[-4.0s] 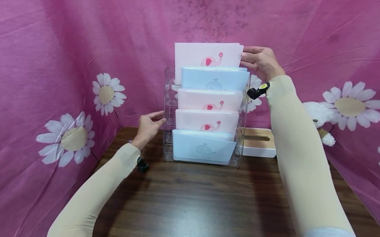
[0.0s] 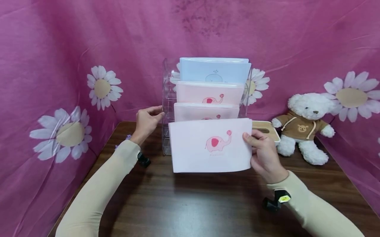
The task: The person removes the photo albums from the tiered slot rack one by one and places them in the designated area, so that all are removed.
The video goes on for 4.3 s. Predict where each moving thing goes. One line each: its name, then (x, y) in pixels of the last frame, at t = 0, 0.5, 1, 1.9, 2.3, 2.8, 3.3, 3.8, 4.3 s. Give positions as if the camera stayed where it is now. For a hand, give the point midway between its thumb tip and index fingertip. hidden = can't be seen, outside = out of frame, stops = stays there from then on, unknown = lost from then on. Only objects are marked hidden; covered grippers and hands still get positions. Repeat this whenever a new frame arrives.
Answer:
pink elephant photo album: (211, 145) (197, 165) (191, 172) (187, 176) stops
right hand: (249, 132) (226, 151) (217, 160) (213, 166) (214, 166) (221, 160) (237, 133) (274, 68) (264, 36)

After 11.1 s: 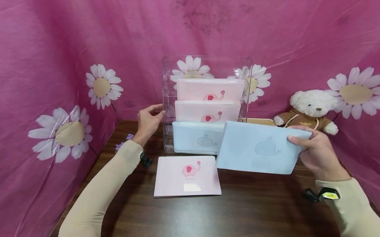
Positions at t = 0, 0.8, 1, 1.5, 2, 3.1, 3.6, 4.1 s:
blue whale photo album: hidden (257, 174) (255, 174) (250, 176) stops

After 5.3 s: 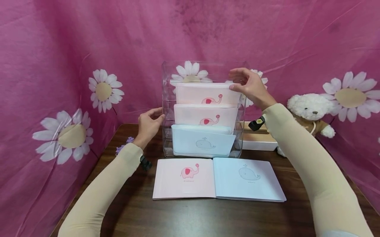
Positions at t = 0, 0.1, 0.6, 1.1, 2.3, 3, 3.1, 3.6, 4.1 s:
pink elephant photo album: (208, 97) (208, 97) (207, 97) (207, 97) (206, 97) (207, 96) (207, 96) (208, 94) (211, 85)
right hand: (234, 78) (232, 79) (228, 84) (228, 85) (227, 86) (227, 84) (228, 84) (230, 79) (237, 71)

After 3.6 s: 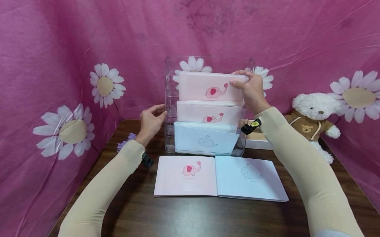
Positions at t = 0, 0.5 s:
pink elephant photo album: (212, 91) (215, 82)
right hand: (236, 76) (243, 68)

